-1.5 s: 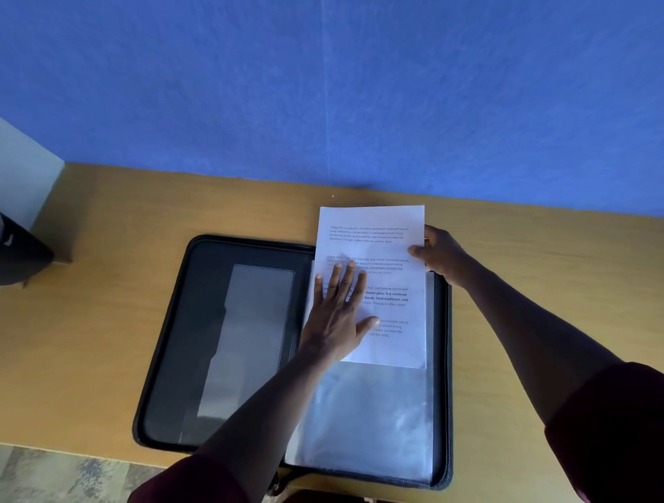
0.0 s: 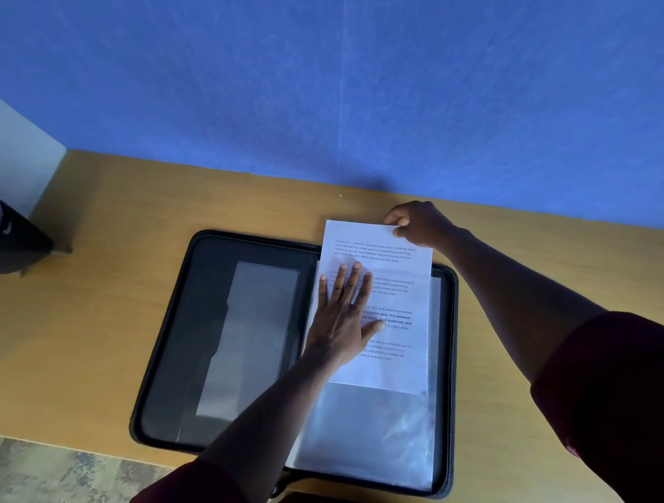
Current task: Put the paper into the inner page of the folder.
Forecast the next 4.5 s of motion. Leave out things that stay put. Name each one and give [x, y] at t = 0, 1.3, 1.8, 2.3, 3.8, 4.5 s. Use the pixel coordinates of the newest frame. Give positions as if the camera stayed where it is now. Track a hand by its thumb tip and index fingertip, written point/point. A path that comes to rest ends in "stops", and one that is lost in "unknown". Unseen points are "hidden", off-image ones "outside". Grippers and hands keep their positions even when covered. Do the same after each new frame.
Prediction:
printed white paper sheet: [373, 303] [368, 339] [368, 351] [365, 364] stops
left hand: [380, 320]/[363, 275] [381, 320]/[364, 273] [382, 320]/[363, 271] [383, 322]/[363, 271] [367, 353]/[353, 307] [282, 381]/[263, 336]
right hand: [397, 231]/[388, 225] [375, 264]/[366, 257] [377, 251]/[365, 254] [369, 253]/[363, 256] [408, 325]/[415, 290] [376, 379]/[403, 342]

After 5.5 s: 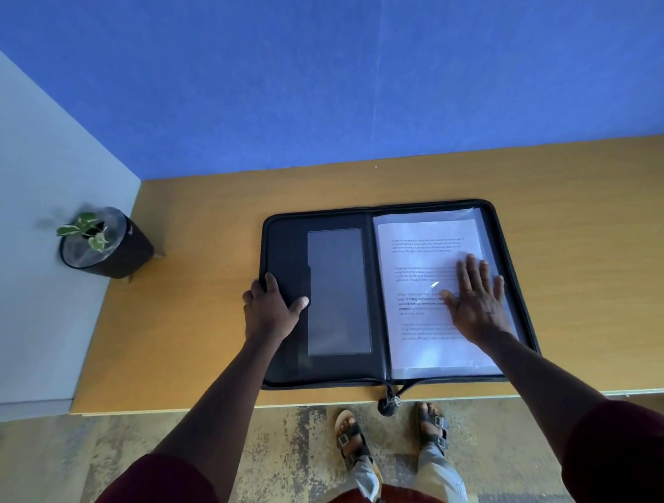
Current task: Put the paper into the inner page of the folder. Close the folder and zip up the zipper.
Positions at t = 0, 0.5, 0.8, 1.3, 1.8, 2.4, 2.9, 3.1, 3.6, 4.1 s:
maroon and black zip folder: [380, 291] [379, 292] [383, 293] [399, 294] [454, 290] [483, 276] [450, 284] [447, 286] [453, 285] [453, 285]
left hand: [302, 297]/[265, 274] [281, 275]/[251, 262] [279, 260]/[254, 246] [307, 231]/[289, 214] [409, 205]/[391, 213] [533, 240]/[529, 249] [519, 266]/[493, 252] [513, 270]/[486, 250] [516, 279]/[488, 249] [472, 313]/[458, 283]
right hand: [444, 290]/[463, 263] [444, 291]/[464, 262] [447, 291]/[465, 261] [460, 295]/[469, 259] [484, 293]/[486, 258] [533, 286]/[540, 252] [533, 285]/[541, 254] [531, 285]/[540, 254] [532, 284]/[541, 254] [516, 308]/[526, 277]

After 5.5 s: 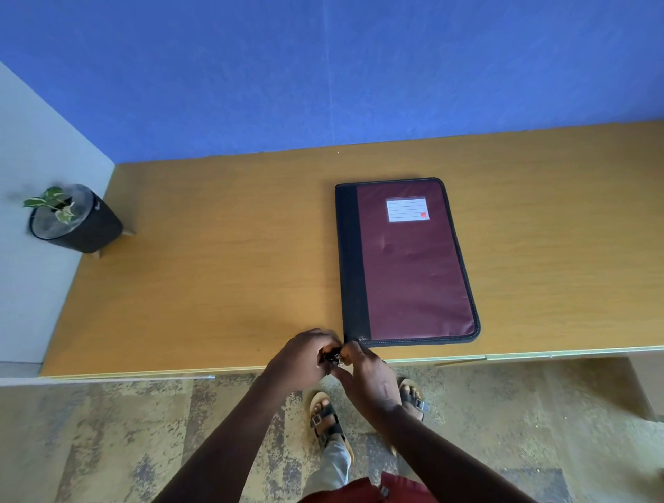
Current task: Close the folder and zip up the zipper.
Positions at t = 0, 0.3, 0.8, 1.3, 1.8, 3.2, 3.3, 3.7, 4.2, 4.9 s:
left hand: [328, 364]/[342, 352] [329, 362]/[341, 360] [332, 366]/[341, 358] [332, 358]/[341, 357] [328, 356]/[334, 354] [337, 340]/[338, 312] [348, 323]/[337, 295] [376, 292]/[343, 248] [375, 276]/[340, 239] [364, 229]/[335, 201]
right hand: [333, 366]/[343, 352] [333, 365]/[343, 352] [348, 368]/[346, 356] [342, 360]/[351, 352] [351, 358]/[347, 351] [490, 323]/[485, 326] [490, 320]/[485, 322] [482, 294]/[484, 298] [472, 258]/[473, 262] [461, 222]/[463, 225]

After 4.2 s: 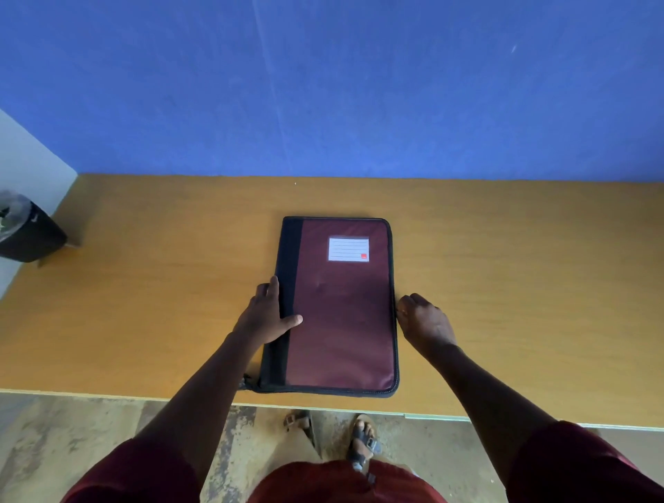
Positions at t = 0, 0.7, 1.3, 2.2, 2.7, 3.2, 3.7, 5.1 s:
left hand: [302, 316]/[274, 274] [300, 265]/[278, 233] [302, 242]/[278, 216] [299, 250]/[279, 217] [301, 248]/[279, 215] [298, 246]/[280, 215] [297, 247]/[280, 215] [294, 270]/[274, 252]
right hand: [402, 308]/[404, 312] [399, 268]/[401, 271] [397, 234]/[397, 237] [374, 218]/[378, 216] [362, 208]/[364, 206] [338, 209]/[336, 207] [313, 206]/[309, 206] [349, 264]/[365, 246]

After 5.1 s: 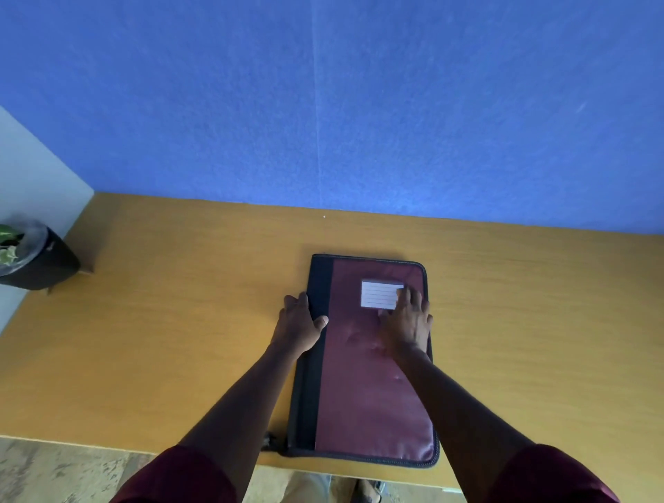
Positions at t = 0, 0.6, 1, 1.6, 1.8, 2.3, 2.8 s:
maroon and black zip folder: [364, 354] [366, 356] [336, 331] [275, 284] [270, 280] [264, 278] [264, 277]
left hand: [325, 316]/[302, 293] [331, 345]/[304, 325] [301, 315]/[271, 284] [245, 274]/[219, 248] [238, 271]/[214, 246] [232, 268]/[213, 242] [242, 277]/[234, 249]
right hand: [383, 313]/[400, 293] [396, 332]/[429, 316] [369, 305]/[402, 290] [310, 263]/[336, 247] [302, 261]/[327, 244] [300, 267]/[317, 247] [292, 276]/[311, 254]

